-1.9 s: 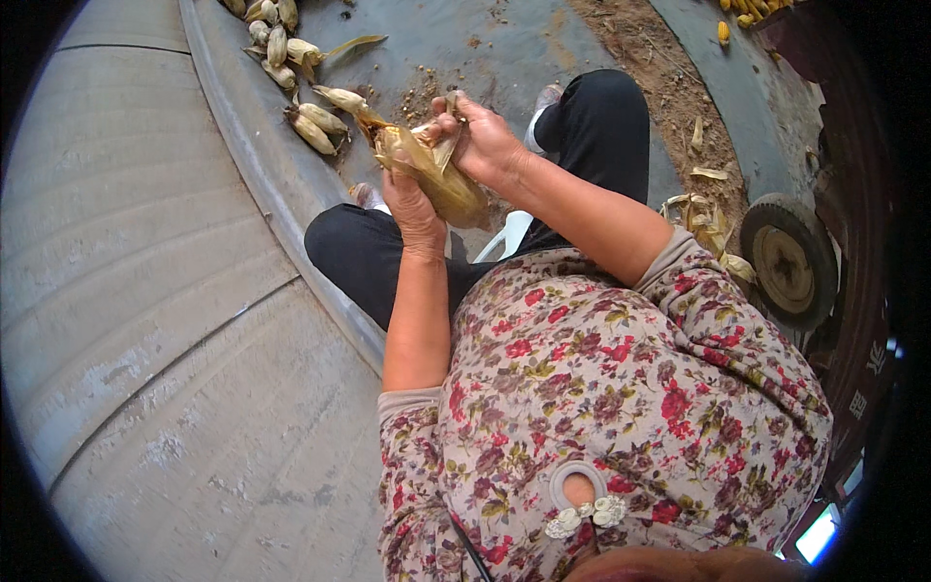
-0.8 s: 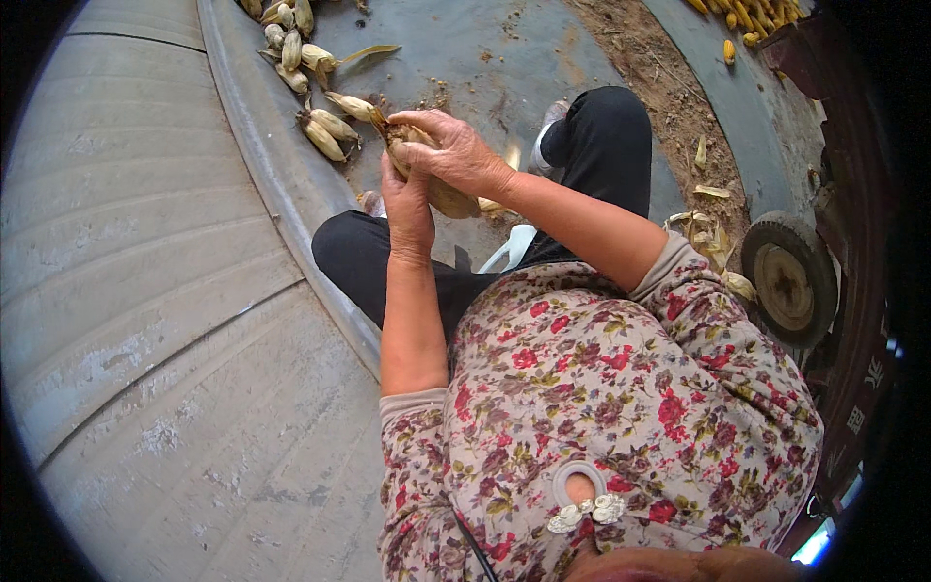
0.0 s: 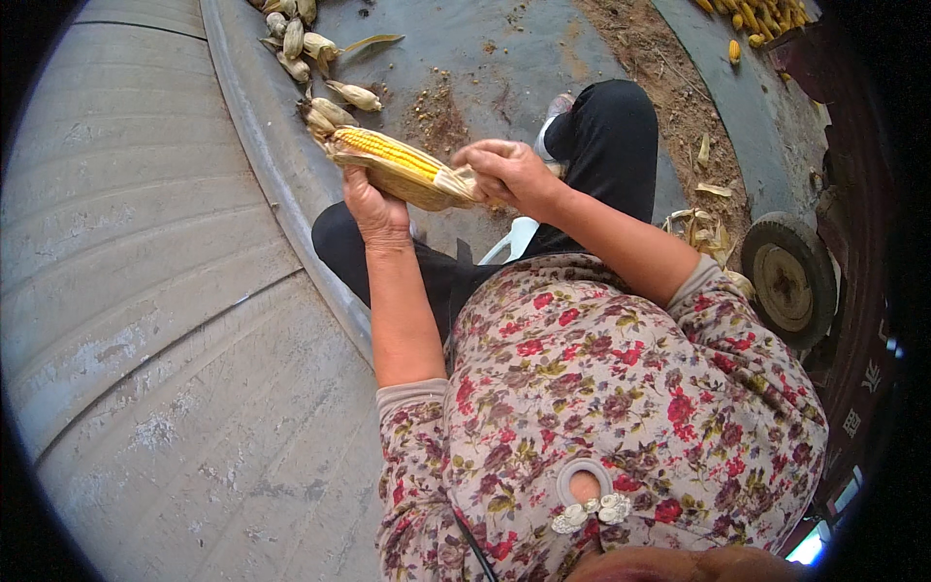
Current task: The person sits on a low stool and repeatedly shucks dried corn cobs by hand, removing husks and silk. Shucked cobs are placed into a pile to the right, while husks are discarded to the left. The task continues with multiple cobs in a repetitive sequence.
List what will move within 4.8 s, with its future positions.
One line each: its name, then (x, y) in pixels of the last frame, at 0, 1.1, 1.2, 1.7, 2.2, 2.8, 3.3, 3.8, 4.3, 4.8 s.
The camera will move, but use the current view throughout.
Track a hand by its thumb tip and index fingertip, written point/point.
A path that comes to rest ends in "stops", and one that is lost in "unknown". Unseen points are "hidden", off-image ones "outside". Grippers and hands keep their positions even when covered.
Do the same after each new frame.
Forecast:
large yellow corn cob: (396, 163) (414, 144) (413, 145) (434, 149) (453, 158) (459, 171) (455, 170) (455, 161) (434, 145) (476, 163)
large bunch of pale corn husks: (465, 186) (502, 241) (503, 239) (503, 235) (509, 237) (513, 222) (507, 218) (500, 174) (465, 111) (411, 104)
left hand: (349, 156)/(360, 140) (395, 141)/(400, 125) (387, 146)/(396, 129) (399, 141)/(407, 129) (416, 131)/(427, 123) (417, 130)/(433, 125) (416, 133)/(433, 130) (391, 135)/(412, 136) (354, 146)/(356, 151) (376, 98)/(398, 92)
right hand: (470, 152)/(456, 163) (424, 159)/(423, 123) (427, 157)/(424, 122) (429, 129)/(427, 110) (434, 100)/(423, 111) (431, 121)/(426, 129) (441, 132)/(443, 132) (472, 90)/(457, 92) (510, 79)/(501, 85) (448, 133)/(444, 107)

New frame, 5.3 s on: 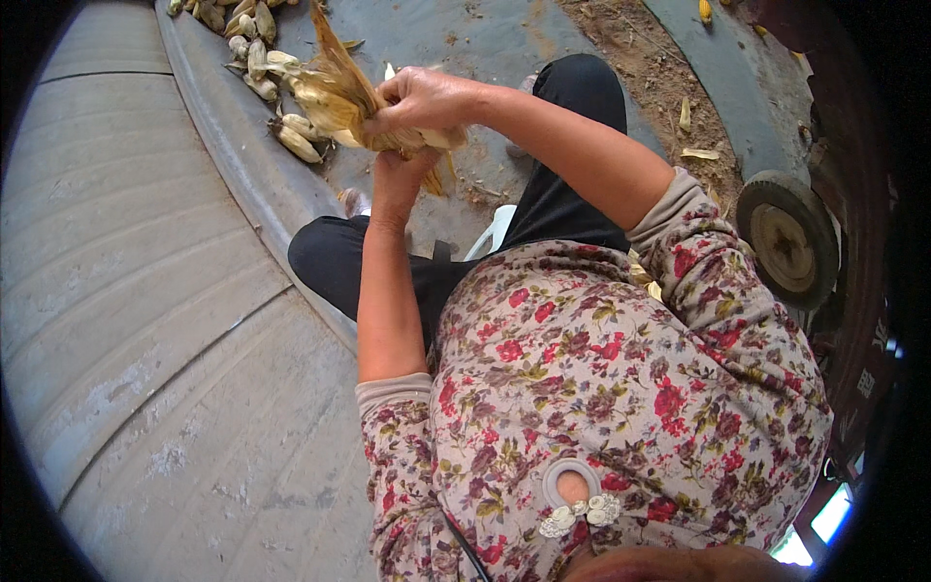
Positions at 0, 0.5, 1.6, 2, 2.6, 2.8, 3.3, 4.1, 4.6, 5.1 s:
large yellow corn cob: (432, 172) (416, 194) (394, 172) (416, 179) (429, 186) (436, 192) (426, 180) (421, 196) (440, 192) (406, 189)
large bunch of pale corn husks: (346, 99) (340, 159) (305, 176) (337, 149) (356, 135) (343, 137) (306, 152) (263, 164) (285, 144) (243, 148)
left hand: (433, 144)/(423, 133) (357, 153)/(378, 139) (330, 151)/(349, 135) (372, 141)/(366, 126) (376, 153)/(383, 135) (405, 153)/(403, 137) (396, 151)/(384, 137) (296, 153)/(318, 142) (327, 142)/(340, 144) (295, 133)/(298, 134)
right hand: (366, 126)/(372, 119) (414, 13)/(407, 26) (402, 151)/(407, 145) (387, 83)/(380, 91) (386, 155)/(374, 139) (363, 145)/(357, 114) (315, 149)/(307, 119) (402, 207)/(409, 197) (414, 198)/(415, 197) (381, 181)/(382, 184)

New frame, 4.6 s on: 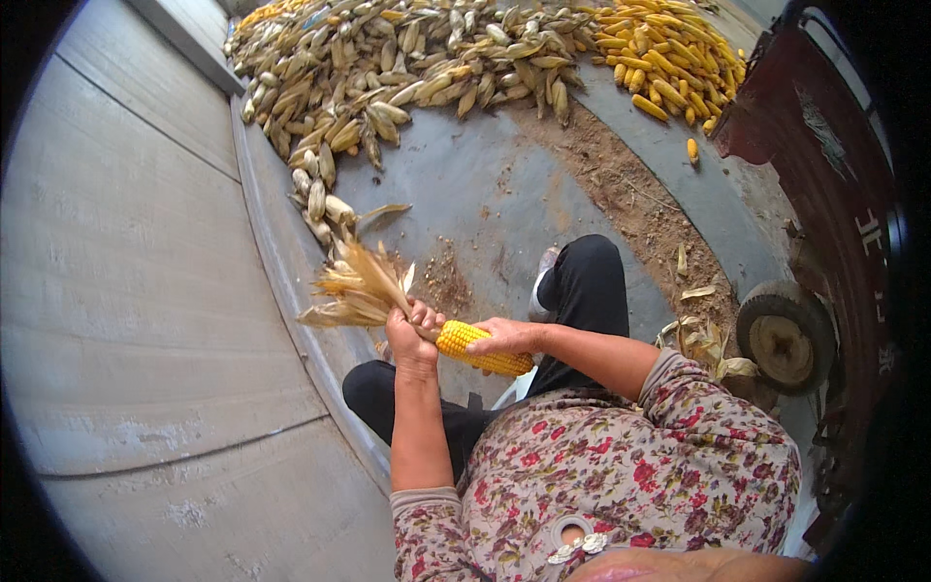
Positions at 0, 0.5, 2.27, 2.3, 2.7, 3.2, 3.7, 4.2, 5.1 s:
large yellow corn cob: (483, 348) (458, 343) (630, 381) (629, 374) (570, 341) hidden hidden hidden hidden
large bunch of pale corn husks: (364, 291) (332, 284) (363, 277) (360, 281) (355, 314) (359, 305) (367, 254) (613, 169) hidden
left hand: (397, 297)/(408, 301) (375, 284)/(379, 286) (382, 271)/(389, 280) (381, 275)/(388, 284) (368, 313)/(379, 321) (378, 305)/(389, 312) (387, 250)/(409, 241) (398, 281)/(404, 275) (397, 303)/(396, 298)
right hand: (465, 350)/(461, 351) (442, 334)/(437, 338) (626, 366)/(628, 376) (624, 358)/(625, 369) (569, 319)/(566, 331) (601, 135)/(594, 137) (416, 285)/(412, 258) (634, 220)/(635, 204) (509, 192)/(511, 177)

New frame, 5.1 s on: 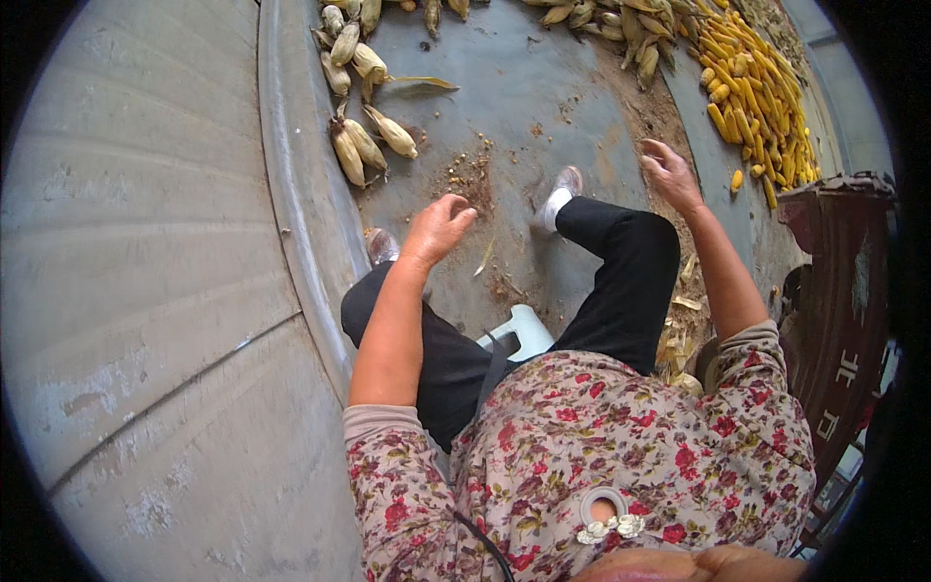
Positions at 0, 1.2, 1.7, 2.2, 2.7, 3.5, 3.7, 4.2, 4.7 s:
pale unhusked ear with loose leaf: (368, 65) (367, 106) (364, 134) stops
small bare yellow corn cob: hidden hidden (418, 11) (426, 14) (435, 28) (439, 109) (446, 143) (558, 189) hidden
small corn cob with brownish husk: hidden hidden hidden hidden hidden (423, 119) (432, 162) (459, 291) (522, 310)
left hand: (471, 212)/(462, 204) (388, 170)/(390, 162) (378, 190)/(384, 190) (340, 203)/(354, 214) (349, 189)/(364, 205) (395, 192)/(408, 195) (429, 213)/(417, 188) (459, 268)/(447, 258) (511, 276)/(506, 270)
right hand: (643, 161)/(643, 147) (374, 117)/(378, 99) (410, 34)/(423, 25) (427, 12)/(439, 24) (441, 37)/(452, 31) (449, 128)/(453, 131) (460, 171)/(463, 182) (561, 214)/(538, 223) (746, 69)/(720, 61)

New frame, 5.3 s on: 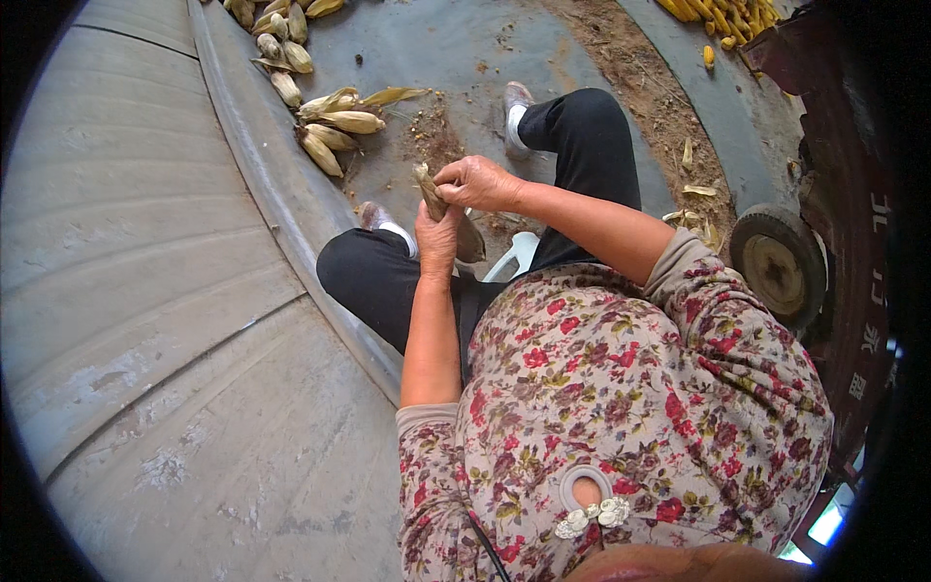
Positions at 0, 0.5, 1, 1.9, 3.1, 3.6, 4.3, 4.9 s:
small corn cob with brownish husk: (451, 218) (442, 210) (444, 210) (452, 215) (436, 217) (413, 209) (413, 202) (453, 182)
small brownish corn husk: hidden hidden hidden hidden hidden (479, 218) (494, 202) (419, 191)
left hand: (458, 196)/(448, 195) (456, 193)/(435, 198) (463, 196)/(439, 200) (439, 197)/(437, 193) (403, 198)/(418, 196) (356, 194)/(370, 188) (356, 189)/(376, 182) (382, 188)/(397, 183)
right hand: (443, 192)/(438, 185) (440, 188)/(443, 183) (446, 190)/(451, 185) (446, 198)/(447, 191) (441, 218)/(433, 215) (515, 243)/(501, 239) (444, 237)/(442, 193) (435, 200)/(445, 167)

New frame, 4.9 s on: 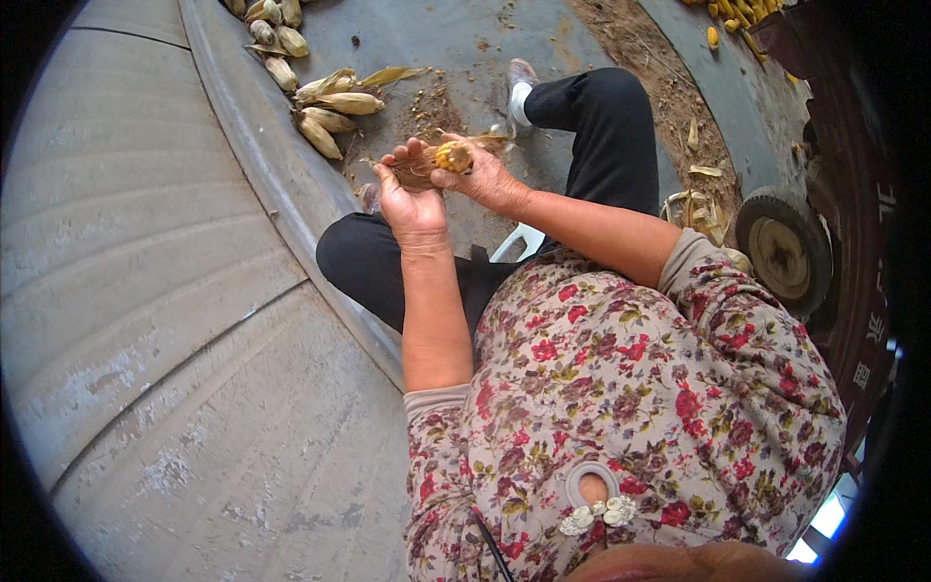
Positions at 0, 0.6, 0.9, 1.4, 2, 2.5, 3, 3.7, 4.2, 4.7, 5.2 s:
small corn cob with brownish husk: (452, 157) (526, 94) (560, 80) (653, 47) hidden hidden hidden hidden hidden hidden hidden
small brownish corn husk: (413, 169) (460, 190) (460, 203) (449, 213) (432, 225) (425, 202) (394, 160) outside hidden hidden hidden
left hand: (370, 168)/(388, 160) (381, 182)/(399, 182) (370, 191)/(386, 191) (362, 198)/(377, 201) (354, 204)/(369, 206) (336, 184)/(354, 186) (335, 143)/(363, 144) (368, 147)/(369, 131) (347, 139)/(354, 132) (367, 146)/(371, 145) (374, 146)/(379, 145)
right hand: (433, 178)/(442, 142) (550, 64)/(519, 78) (568, 53)/(542, 67) (662, 37)/(641, 41) (736, 4)/outside (545, 13)/(528, 10) (419, 166)/(405, 141) outside (732, 251)/(734, 241) (667, 121)/(665, 115) (530, 106)/(529, 98)

